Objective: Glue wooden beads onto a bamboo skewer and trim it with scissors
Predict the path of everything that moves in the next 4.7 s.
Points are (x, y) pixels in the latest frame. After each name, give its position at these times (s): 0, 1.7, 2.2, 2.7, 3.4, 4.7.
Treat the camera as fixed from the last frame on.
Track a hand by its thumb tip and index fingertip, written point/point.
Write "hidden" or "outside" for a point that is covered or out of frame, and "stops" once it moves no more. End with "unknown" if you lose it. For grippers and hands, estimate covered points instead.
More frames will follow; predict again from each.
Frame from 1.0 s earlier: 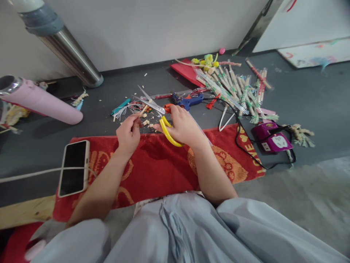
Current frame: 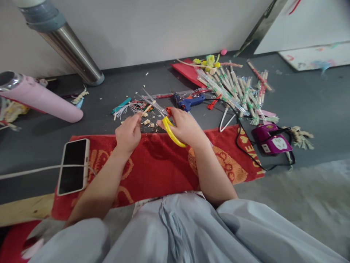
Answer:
scissors with yellow and orange handles: (165, 114) (156, 117) (153, 116) (154, 116) (156, 115) (169, 110)
bamboo skewer: (139, 118) (102, 117) (100, 118) (100, 116) (103, 111) (139, 120)
left hand: (139, 121)/(142, 113) (169, 157)/(156, 118) (169, 152)/(157, 117) (167, 152)/(155, 117) unknown
right hand: (155, 121)/(167, 120) (145, 121)/(152, 128) (143, 120)/(150, 128) (143, 118)/(150, 127) (147, 122)/(152, 127) (161, 117)/(170, 108)

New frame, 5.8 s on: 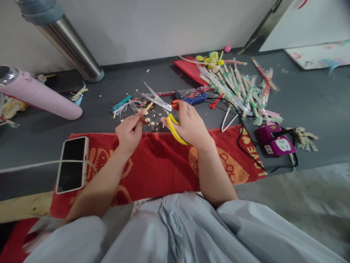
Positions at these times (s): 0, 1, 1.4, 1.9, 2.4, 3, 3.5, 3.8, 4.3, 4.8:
scissors with yellow and orange handles: (169, 110) (169, 111) (168, 112) (167, 110) (157, 116) (154, 117) (153, 117) (153, 117) (161, 112) (164, 110)
bamboo skewer: (140, 118) (141, 118) (140, 117) (133, 111) (99, 118) (97, 119) (97, 121) (96, 121) (118, 115) (139, 117)
left hand: (141, 119)/(147, 116) (142, 120)/(148, 113) (142, 121)/(147, 112) (150, 130)/(152, 118) (169, 154)/(155, 115) (174, 158)/(155, 119) (174, 158)/(154, 118) (174, 157)/(155, 118) (168, 151)/(151, 114) (143, 120)/(143, 113)
right hand: (159, 117)/(170, 108) (158, 119)/(170, 113) (159, 115)/(170, 115) (159, 113)/(168, 119) (149, 124)/(152, 130) (142, 122)/(152, 130) (142, 124)/(151, 130) (142, 123)/(151, 130) (151, 116)/(161, 120) (156, 116)/(168, 106)

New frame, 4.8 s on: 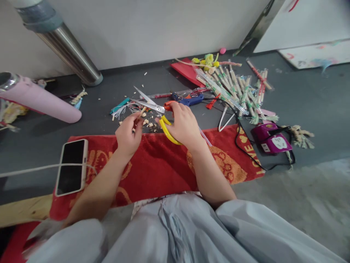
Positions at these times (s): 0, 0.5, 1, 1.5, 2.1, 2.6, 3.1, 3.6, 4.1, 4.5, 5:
scissors with yellow and orange handles: (162, 111) (163, 113) (163, 113) (163, 114) (166, 111) (154, 117) (153, 117) (152, 116) (160, 113) (165, 112) (164, 113)
bamboo skewer: (137, 119) (138, 121) (138, 121) (138, 121) (117, 113) (95, 121) (94, 122) (93, 121) (118, 118) (140, 116) (143, 120)
left hand: (141, 121)/(141, 115) (139, 122)/(143, 117) (140, 122)/(144, 116) (139, 122)/(144, 118) (154, 140)/(156, 132) (171, 159)/(152, 118) (173, 155)/(150, 117) (172, 152)/(150, 117) (163, 146)/(151, 118) (144, 125)/(142, 115) (143, 122)/(148, 126)
right hand: (154, 118)/(166, 108) (152, 123)/(164, 110) (152, 123)/(165, 111) (153, 120)/(165, 115) (156, 112)/(165, 124) (144, 120)/(151, 131) (142, 120)/(150, 130) (139, 121)/(150, 130) (150, 117)/(160, 123) (159, 116)/(170, 113) (153, 126)/(165, 111)

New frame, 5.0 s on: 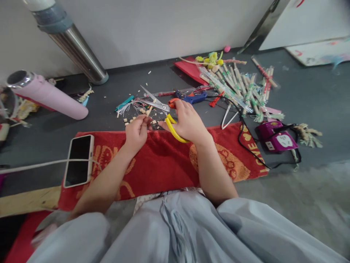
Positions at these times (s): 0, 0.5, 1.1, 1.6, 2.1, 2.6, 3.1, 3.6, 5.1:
scissors with yellow and orange handles: (167, 110) (166, 110) (165, 110) (166, 110) (166, 110) (166, 111) (166, 111) (165, 113) (154, 116)
bamboo skewer: (147, 116) (145, 116) (144, 115) (144, 115) (144, 115) (142, 115) (142, 116) (141, 116) (99, 116)
left hand: (147, 118)/(152, 122) (145, 117)/(151, 119) (144, 118)/(147, 118) (144, 117)/(147, 118) (145, 117)/(147, 117) (143, 117)/(145, 114) (143, 118)/(147, 115) (141, 118)/(145, 114) (174, 149)/(156, 116)
right hand: (157, 122)/(168, 108) (157, 122)/(169, 109) (154, 123)/(168, 107) (154, 121)/(167, 107) (154, 121)/(168, 110) (155, 118)/(168, 114) (155, 120)/(170, 114) (156, 118)/(169, 118) (143, 121)/(153, 129)

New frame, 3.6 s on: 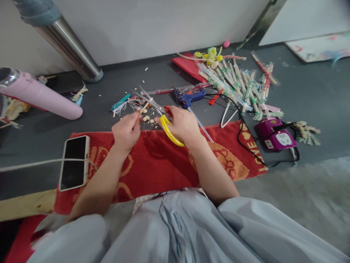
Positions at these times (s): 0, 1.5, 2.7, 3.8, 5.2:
scissors with yellow and orange handles: (163, 113) (152, 115) (158, 116) stops
bamboo skewer: (138, 115) (93, 117) (125, 123) (133, 114) (129, 124)
left hand: (138, 118)/(143, 113) (173, 149)/(153, 116) (142, 118)/(141, 106) (134, 113)/(138, 111) (139, 118)/(142, 108)
right hand: (153, 117)/(167, 117) (140, 121)/(151, 128) (148, 119)/(164, 123) (144, 125)/(161, 116) (148, 119)/(164, 124)

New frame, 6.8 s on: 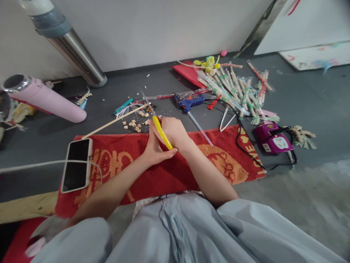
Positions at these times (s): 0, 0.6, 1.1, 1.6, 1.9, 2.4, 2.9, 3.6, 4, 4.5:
scissors with yellow and orange handles: (154, 115) (161, 114) (158, 117) (159, 118) (159, 118) (159, 119) (158, 119) (159, 115) (157, 115) (155, 118)
bamboo skewer: (115, 121) (126, 117) (136, 122) (136, 122) (137, 122) (138, 122) (132, 127) (111, 122) (109, 123) (120, 127)
left hand: (176, 151)/(159, 119) (163, 144)/(150, 115) (141, 120)/(141, 116) (140, 120)/(142, 118) (140, 120)/(142, 118) (140, 121)/(143, 117) (143, 123)/(144, 114) (171, 148)/(177, 136) (163, 145)/(173, 137) (158, 140)/(160, 129)
right hand: (145, 120)/(158, 131) (155, 119)/(166, 123) (151, 124)/(163, 117) (147, 131)/(161, 116) (146, 135)/(160, 117) (148, 131)/(162, 118) (151, 123)/(164, 124) (150, 118)/(158, 130) (149, 120)/(157, 130) (153, 125)/(159, 124)

